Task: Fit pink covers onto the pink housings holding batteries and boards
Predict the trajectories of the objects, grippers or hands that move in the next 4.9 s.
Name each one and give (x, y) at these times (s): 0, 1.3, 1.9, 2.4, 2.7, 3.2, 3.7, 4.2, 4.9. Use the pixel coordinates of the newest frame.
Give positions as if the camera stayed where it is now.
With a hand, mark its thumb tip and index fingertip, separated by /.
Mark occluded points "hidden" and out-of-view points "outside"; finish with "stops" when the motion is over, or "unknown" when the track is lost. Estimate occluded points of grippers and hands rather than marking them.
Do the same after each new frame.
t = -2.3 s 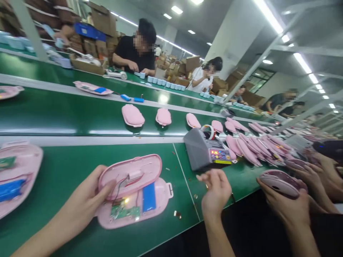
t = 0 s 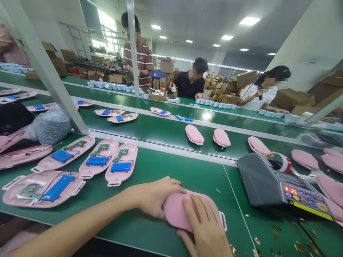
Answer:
pink housing with battery and board: (197, 216) (200, 180) stops
left hand: (163, 223)/(188, 193) (208, 188)/(209, 172) (208, 190)/(207, 174) (207, 191)/(206, 175) (207, 191)/(206, 175) (206, 190)/(209, 173) (206, 190)/(207, 174) (207, 190)/(207, 173) (206, 192)/(204, 171)
right hand: (187, 226)/(185, 204) (209, 166)/(207, 154) (210, 167)/(208, 155) (209, 166)/(209, 154) (210, 166)/(209, 154) (212, 164)/(207, 155) stops

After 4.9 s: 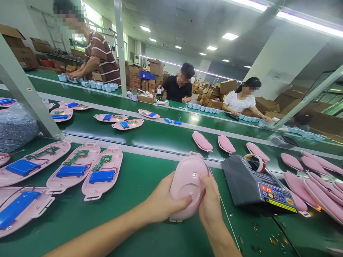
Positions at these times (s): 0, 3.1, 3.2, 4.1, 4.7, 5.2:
pink cover: hidden hidden outside (184, 193) (173, 199) (172, 195)
pink housing with battery and board: (128, 124) (183, 234) (183, 239) (178, 235) stops
left hand: (193, 199)/(192, 177) (177, 209)/(172, 208) (174, 209)/(170, 210) (164, 195)/(163, 185) (167, 196)/(161, 187) (162, 191)/(164, 186)

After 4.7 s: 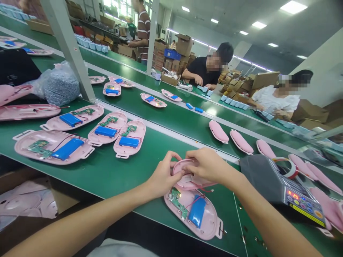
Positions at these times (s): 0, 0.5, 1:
left hand: (187, 170)/(182, 162) (182, 166)/(182, 163) unknown
right hand: (189, 166)/(192, 167) (287, 203)/(280, 207) (313, 225)/(303, 228)

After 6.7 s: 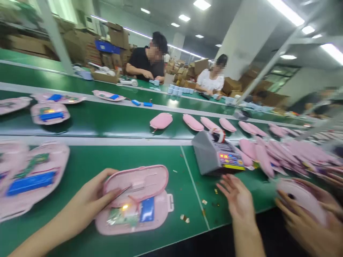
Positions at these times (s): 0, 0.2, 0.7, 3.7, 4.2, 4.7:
pink cover: (136, 185) (140, 184) (140, 189) (142, 122) stops
pink housing with battery and board: (50, 114) (50, 114) (50, 114) (146, 216) (145, 218) (131, 218)
left hand: (128, 189)/(128, 181) (127, 189)/(124, 182) (122, 195)/(123, 185) (125, 220)/(130, 203) (125, 205)/(127, 205) (115, 190)/(119, 192)
right hand: (237, 181)/(230, 185) (213, 178)/(211, 183) (123, 182)/(126, 185) unknown

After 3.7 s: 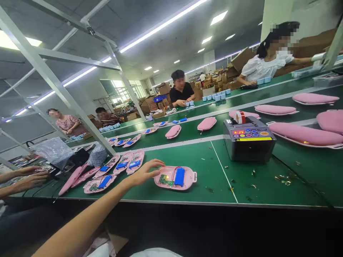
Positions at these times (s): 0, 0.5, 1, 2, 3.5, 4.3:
pink housing with battery and board: (175, 178) (172, 177) (165, 175) stops
left hand: (160, 171)/(165, 169) (161, 167)/(164, 171) (157, 161)/(160, 163) (159, 162)/(161, 159) (161, 159)/(165, 156) (158, 167)/(160, 164)

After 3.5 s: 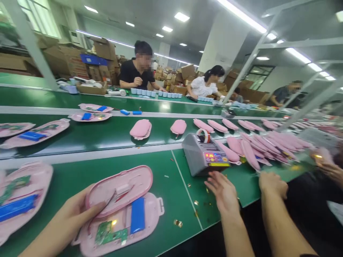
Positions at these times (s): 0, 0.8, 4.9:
pink cover: (120, 191) (111, 199) (120, 136)
pink housing with battery and board: (90, 116) (90, 116) (99, 223)
left hand: (113, 197)/(119, 182) (102, 212)/(108, 204) (89, 201)/(90, 203)
right hand: (222, 174)/(219, 177) (111, 192)/(117, 196) (233, 173)/(217, 165)

